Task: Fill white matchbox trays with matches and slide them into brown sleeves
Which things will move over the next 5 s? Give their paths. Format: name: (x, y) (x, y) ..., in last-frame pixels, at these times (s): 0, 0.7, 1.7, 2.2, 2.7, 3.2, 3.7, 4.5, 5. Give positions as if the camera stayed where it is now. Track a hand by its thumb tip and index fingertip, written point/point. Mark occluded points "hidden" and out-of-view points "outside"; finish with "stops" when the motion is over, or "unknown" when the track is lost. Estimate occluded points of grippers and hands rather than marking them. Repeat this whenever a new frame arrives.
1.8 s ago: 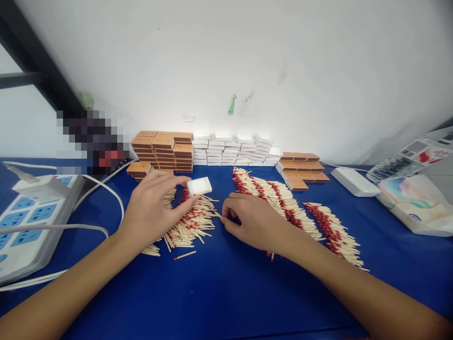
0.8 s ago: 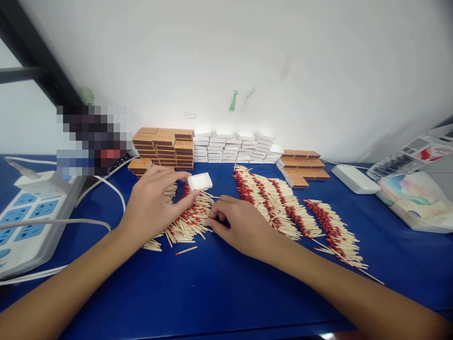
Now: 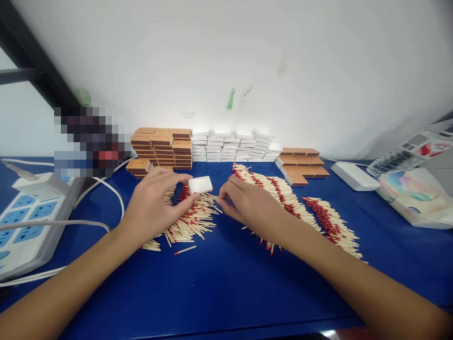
white matchbox tray: (200, 185) (209, 199) (197, 181) (199, 184) (200, 186) (213, 201) (199, 182) (203, 191) (212, 200)
small bunch of matches: hidden hidden hidden hidden hidden hidden hidden (220, 193) (213, 203)
left hand: (196, 194)/(194, 180) (208, 208)/(211, 191) (195, 190)/(189, 178) (197, 193)/(191, 180) (197, 195)/(192, 183) (208, 210)/(209, 194) (195, 191)/(189, 179) (201, 199)/(198, 184) (207, 209)/(209, 192)
right hand: (221, 200)/(224, 203) (218, 201)/(221, 200) (230, 205)/(232, 210) (228, 207)/(230, 212) (234, 197)/(237, 202) (225, 197)/(228, 200) (221, 206)/(223, 205) (230, 191)/(232, 195) (222, 199)/(223, 201)

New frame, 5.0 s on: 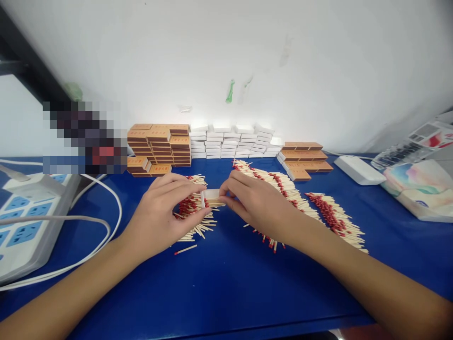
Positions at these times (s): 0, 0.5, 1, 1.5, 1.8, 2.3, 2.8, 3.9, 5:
white matchbox tray: (212, 197) (204, 187) (198, 180) (198, 181) (198, 180) (200, 184) (210, 196) (197, 177) (198, 180)
left hand: (207, 207)/(209, 189) (200, 195)/(197, 181) (195, 189)/(189, 177) (196, 190)/(190, 178) (195, 189)/(189, 177) (198, 193)/(192, 179) (206, 205)/(206, 187) (194, 187)/(189, 175) (194, 188)/(189, 176)
right hand: (222, 196)/(223, 198) (227, 187)/(225, 191) (220, 208)/(221, 212) (217, 208)/(218, 210) (218, 207)/(219, 211) (224, 197)/(225, 199) (221, 193)/(222, 194) (214, 190)/(216, 195) (223, 193)/(226, 197)

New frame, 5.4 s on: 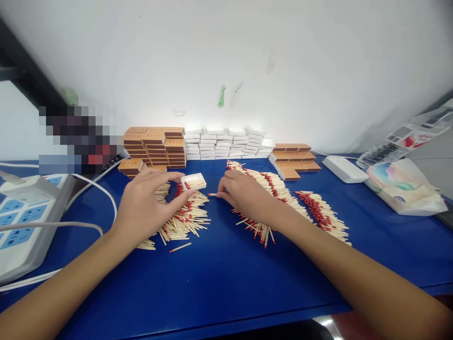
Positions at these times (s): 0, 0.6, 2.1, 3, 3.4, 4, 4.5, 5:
white matchbox tray: (193, 181) (197, 182) (193, 181) (195, 183) (198, 190) (199, 191) (200, 193) (202, 196)
small bunch of matches: (214, 195) (202, 187) hidden hidden hidden hidden hidden hidden
left hand: (191, 190)/(184, 178) (194, 193)/(189, 179) (190, 189)/(185, 178) (193, 192)/(187, 179) (196, 198)/(193, 183) (197, 199)/(192, 184) (197, 203)/(194, 185) (199, 203)/(197, 189)
right hand: (218, 192)/(223, 195) (209, 187)/(211, 191) (228, 207)/(232, 211) (227, 209)/(227, 210) (229, 205)/(232, 212) (226, 211)/(230, 216) (225, 212)/(229, 215) (228, 205)/(229, 207)

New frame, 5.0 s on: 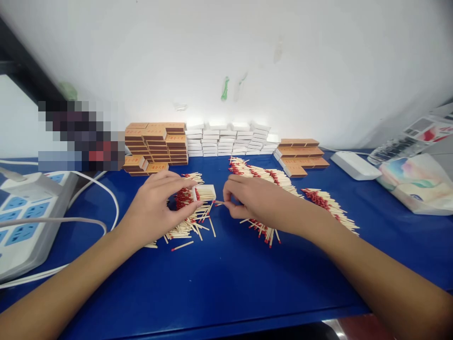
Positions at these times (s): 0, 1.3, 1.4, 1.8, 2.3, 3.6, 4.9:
white matchbox tray: (204, 194) (199, 183) (198, 183) (198, 183) (207, 194) (199, 183) (211, 199)
left hand: (200, 201)/(198, 186) (196, 192)/(192, 179) (195, 193)/(191, 178) (196, 193)/(192, 178) (204, 203)/(202, 185) (197, 193)/(191, 180) (207, 208)/(206, 192)
right hand: (231, 203)/(231, 205) (215, 210)/(214, 204) (216, 210)/(218, 207) (217, 208)/(221, 210) (221, 186)/(223, 190) (208, 225)/(212, 227) (218, 191)/(220, 193)

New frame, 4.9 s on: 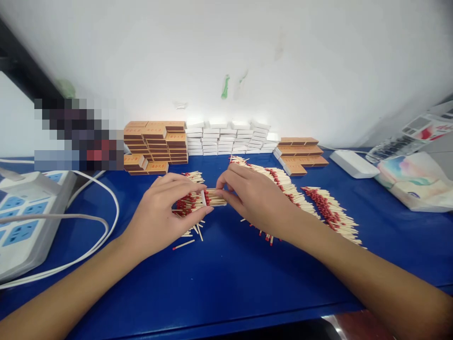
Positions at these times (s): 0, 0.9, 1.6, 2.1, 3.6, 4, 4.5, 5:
white matchbox tray: (212, 197) (199, 182) (212, 198) (197, 178) (202, 186) stops
left hand: (208, 207)/(208, 190) (196, 190)/(191, 178) (209, 208)/(207, 190) (194, 186)/(188, 175) (200, 194)/(195, 180) stops
right hand: (219, 189)/(221, 191) (209, 214)/(212, 215) (216, 191)/(217, 195) (203, 221)/(211, 217) (228, 215)/(232, 219) (227, 213)/(230, 216) (222, 221)/(222, 223) (220, 221)/(222, 219)

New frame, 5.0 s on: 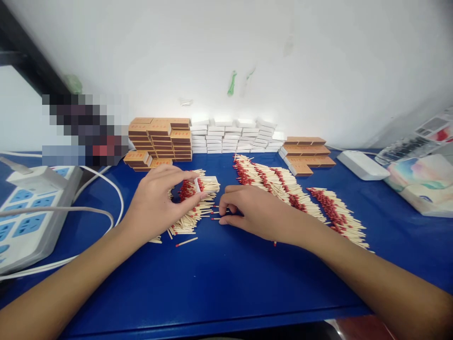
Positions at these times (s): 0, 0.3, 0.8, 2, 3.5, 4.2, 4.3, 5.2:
white matchbox tray: (207, 184) (207, 185) (209, 188) (216, 198) (205, 180) (214, 194) (209, 190) (207, 185)
small bunch of matches: (216, 218) (216, 219) (220, 205) (217, 196) hidden hidden hidden hidden
left hand: (206, 193)/(201, 178) (206, 193)/(201, 178) (207, 197)/(202, 181) (213, 208)/(214, 191) (204, 190)/(197, 177) (212, 204)/(210, 188) (209, 199)/(206, 183) (206, 194)/(200, 178)
right hand: (223, 219)/(225, 217) (223, 217)/(227, 220) (226, 206)/(230, 208) (222, 194)/(226, 195) (225, 207)/(228, 207) (222, 189)/(220, 192) (216, 194)/(214, 196) (202, 237)/(207, 238)

